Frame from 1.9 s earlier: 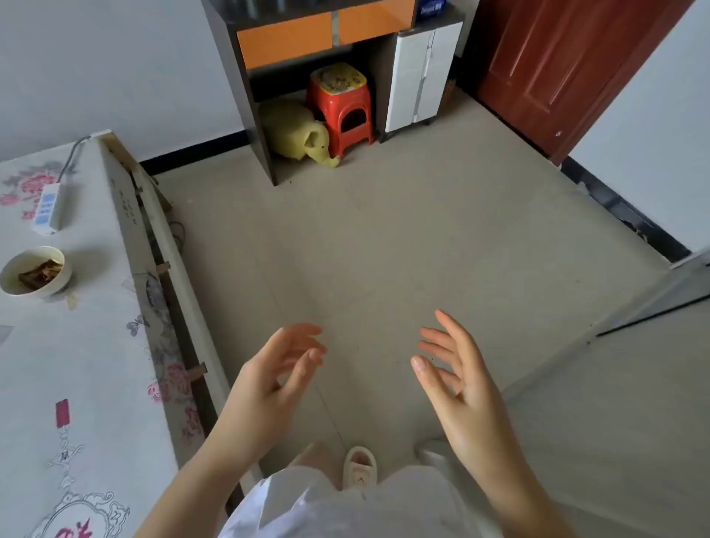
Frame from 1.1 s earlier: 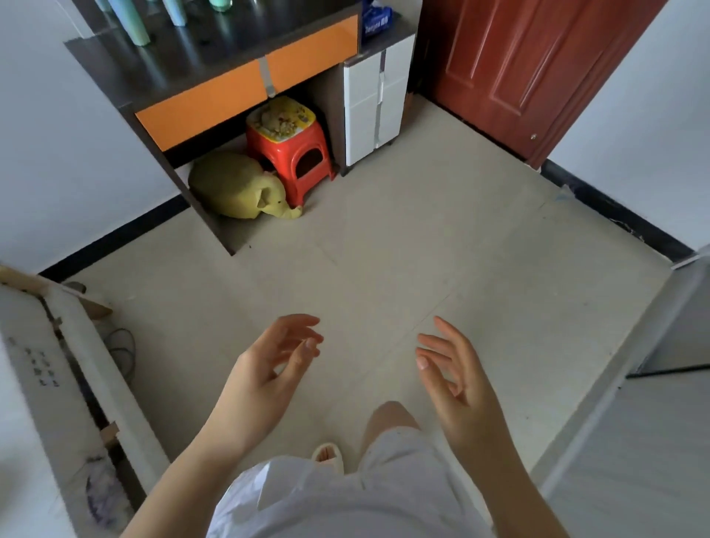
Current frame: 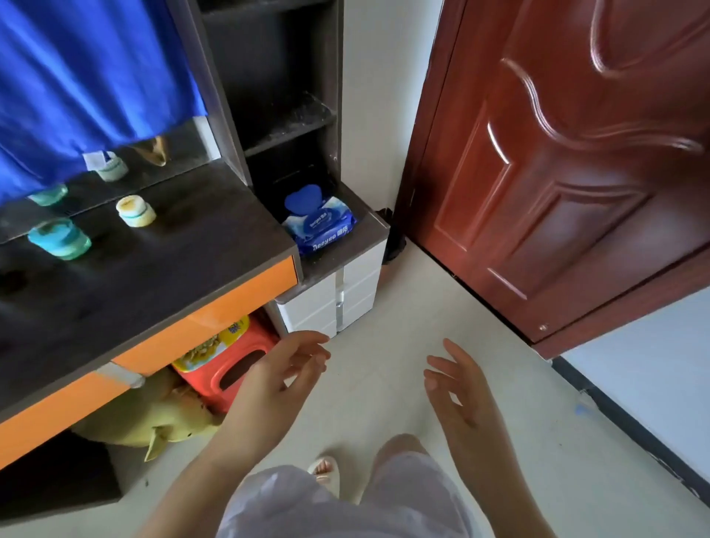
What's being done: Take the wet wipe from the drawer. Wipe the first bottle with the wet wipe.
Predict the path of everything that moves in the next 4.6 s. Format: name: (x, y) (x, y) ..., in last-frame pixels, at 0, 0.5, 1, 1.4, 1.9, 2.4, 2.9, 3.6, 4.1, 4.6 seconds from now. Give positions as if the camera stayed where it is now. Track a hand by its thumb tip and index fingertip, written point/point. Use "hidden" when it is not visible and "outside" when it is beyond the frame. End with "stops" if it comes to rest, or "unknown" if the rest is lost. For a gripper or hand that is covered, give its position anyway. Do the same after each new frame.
white wet wipe: hidden hidden hidden hidden (303, 225) (318, 185) (291, 136) (83, 346) outside outside
left hand: (318, 358)/(332, 343) (343, 206)/(353, 191) (320, 205)/(319, 210) (311, 213)/(313, 219) (301, 217)/(306, 219) (304, 220)/(305, 225) (276, 132)/(281, 131) outside/(45, 337) outside outside
right hand: (428, 380)/(438, 343) (409, 180)/(404, 160) (338, 195)/(335, 190) (337, 213)/(330, 208) (320, 225)/(317, 227) (319, 169)/(321, 173) (263, 89)/(258, 107) (90, 286)/(95, 303) outside outside

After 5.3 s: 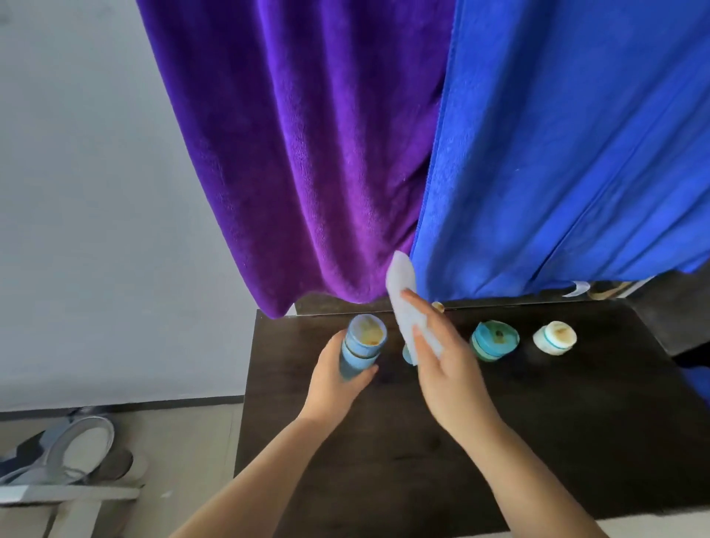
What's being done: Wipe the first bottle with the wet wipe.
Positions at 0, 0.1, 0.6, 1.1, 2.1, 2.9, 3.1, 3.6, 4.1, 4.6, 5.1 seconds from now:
white wet wipe: (406, 297) (362, 314) (379, 350) (424, 287) (440, 272) (406, 367) (414, 308) (415, 368) (423, 381) (431, 377) (435, 371)
light blue capped bottle: (362, 346) (354, 362) (365, 368) (385, 351) (397, 321) (371, 296) (395, 325) (388, 308) (396, 315) (394, 301) (408, 292)
left hand: (379, 365)/(364, 335) (390, 369)/(381, 336) (402, 378)/(395, 344) (409, 352)/(417, 319) (417, 288)/(430, 281) (345, 236)/(385, 255) (378, 271)/(426, 283) (381, 252)/(409, 262) (388, 261)/(429, 283) (375, 240)/(423, 276) (389, 232)/(429, 264)
right hand: (404, 326)/(390, 292) (355, 372)/(349, 308) (377, 318)/(361, 295) (425, 263)/(393, 247) (422, 273)/(423, 211) (387, 379)/(405, 311) (394, 313)/(413, 251) (395, 372)/(425, 297) (400, 381)/(436, 309) (407, 377)/(432, 309) (415, 363)/(434, 299)

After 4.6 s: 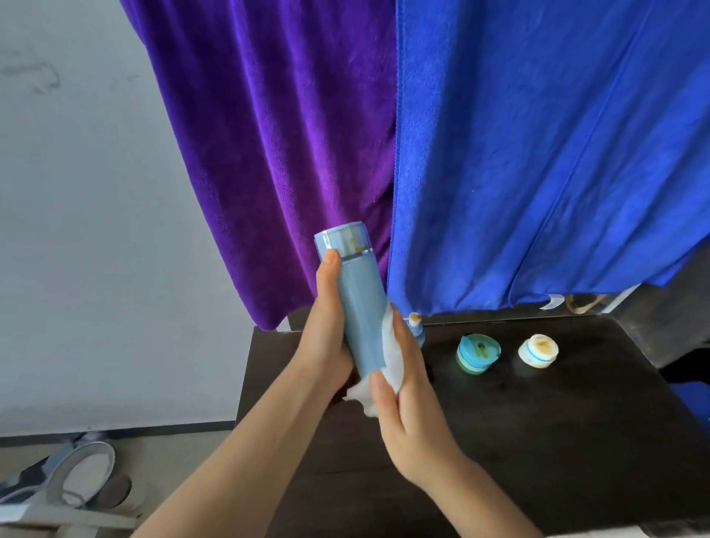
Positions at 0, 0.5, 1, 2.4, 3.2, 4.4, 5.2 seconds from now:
white wet wipe: (386, 364) (388, 357) (389, 270) (377, 350) (385, 274) (389, 276) (405, 359)
light blue capped bottle: (358, 302) (370, 294) (370, 298) (348, 288) (373, 335) (380, 332) (357, 290)
left hand: (339, 249)/(383, 280) (351, 242)/(389, 270) (369, 256)/(391, 250) (334, 247)/(344, 252) (372, 276)/(395, 286) (377, 262)/(402, 270) (332, 219)/(360, 231)
right hand: (367, 365)/(385, 305) (371, 351)/(388, 297) (367, 287)/(389, 229) (351, 358)/(376, 301) (365, 272)/(388, 219) (378, 269)/(397, 220) (391, 314)/(359, 325)

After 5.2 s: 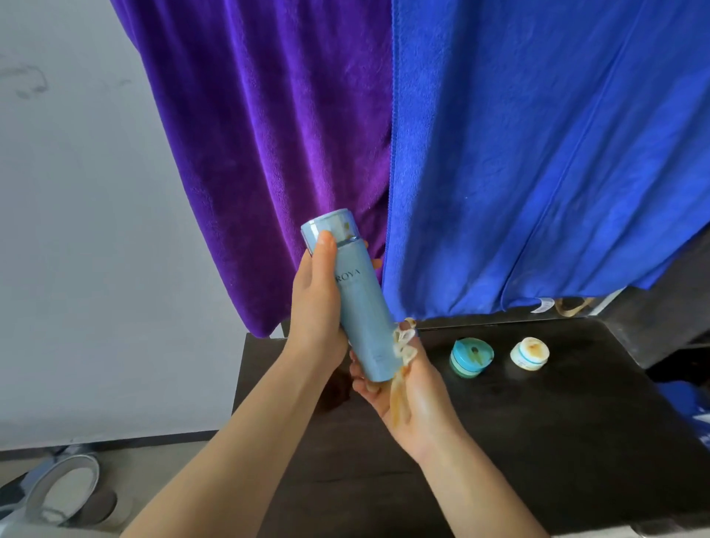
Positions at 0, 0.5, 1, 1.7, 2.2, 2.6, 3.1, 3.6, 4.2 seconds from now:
white wet wipe: (403, 366) (395, 388) (352, 354) (412, 324) (422, 313) (429, 305) (438, 295) (436, 308) (371, 364)
light blue capped bottle: (355, 297) (328, 290) (318, 299) (374, 380) (398, 340) (395, 336) (391, 330) (385, 348) (352, 361)
left hand: (330, 226)/(357, 238) (302, 234)/(311, 243) (281, 262)/(322, 276) (375, 300)/(405, 303) (392, 306)/(408, 341) unknown
right hand: (388, 321)/(356, 332) (395, 362)/(375, 353) (350, 378)/(364, 314) (389, 295)/(367, 260) unknown

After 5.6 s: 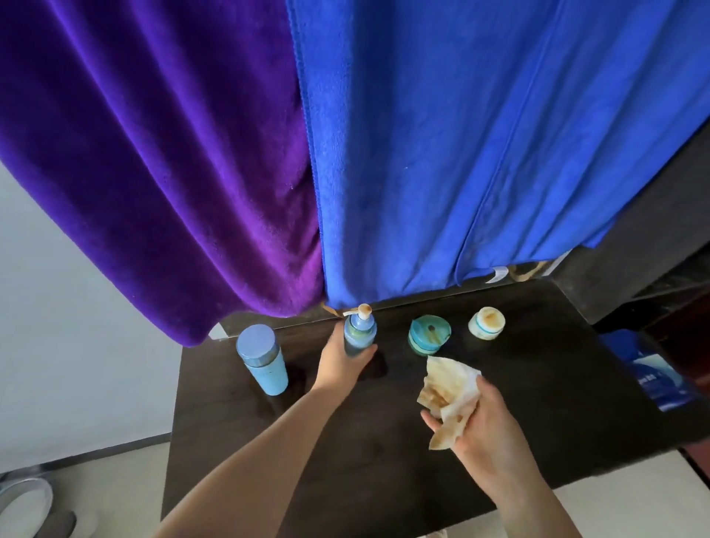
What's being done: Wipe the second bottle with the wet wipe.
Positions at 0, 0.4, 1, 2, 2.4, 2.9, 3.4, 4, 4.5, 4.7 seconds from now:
white wet wipe: (448, 397) (514, 299) (563, 304) (548, 300) (482, 278) (492, 279) (463, 303) (454, 305) (457, 363) (461, 349)
light blue pump bottle: (359, 332) (487, 338) (493, 336) (495, 336) (460, 308) (474, 323) (443, 292) (454, 319) (440, 290) (450, 308)
left hand: (376, 348)/(362, 327) (513, 355)/(497, 326) (516, 348)/(486, 309) (534, 339)/(519, 307) (474, 320)/(452, 297) (484, 281)/(489, 281) (438, 257)/(456, 252) (437, 269)/(470, 262) (422, 246)/(433, 263) (446, 259)/(455, 270)
right hand: (454, 377)/(445, 372) (532, 294)/(504, 276) (559, 284)/(523, 270) (529, 282)/(486, 254) (458, 262)/(456, 243) (495, 242)/(465, 220) (454, 292)/(459, 233) (445, 255)/(441, 209) (448, 328)/(437, 295) (467, 290)/(439, 264)

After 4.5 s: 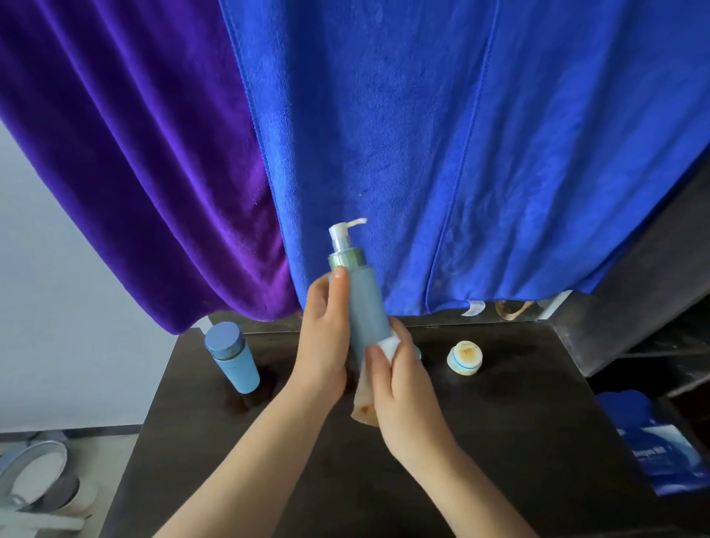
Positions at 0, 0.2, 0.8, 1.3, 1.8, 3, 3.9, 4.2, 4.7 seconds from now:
white wet wipe: (372, 377) (370, 362) (376, 341) (380, 382) (371, 365) (372, 342) (380, 398) (372, 376) (363, 362)
light blue pump bottle: (362, 305) (367, 323) (383, 333) (364, 313) (358, 304) (375, 334) (356, 308) (364, 306) (358, 303)
left hand: (345, 263)/(363, 281) (365, 276)/(380, 289) (370, 284)/(397, 302) (352, 261)/(367, 282) (346, 259)/(367, 275) (366, 283)/(394, 279) (330, 247)/(376, 260) (348, 272)/(374, 285) (343, 266)/(369, 281)
right hand: (364, 341)/(370, 312) (374, 306)/(369, 283) (372, 284)/(379, 247) (371, 348)/(379, 311) (368, 318)/(370, 272) (367, 276)/(377, 240) (377, 339)/(363, 360) (372, 321)/(375, 300) (351, 335)/(368, 284)

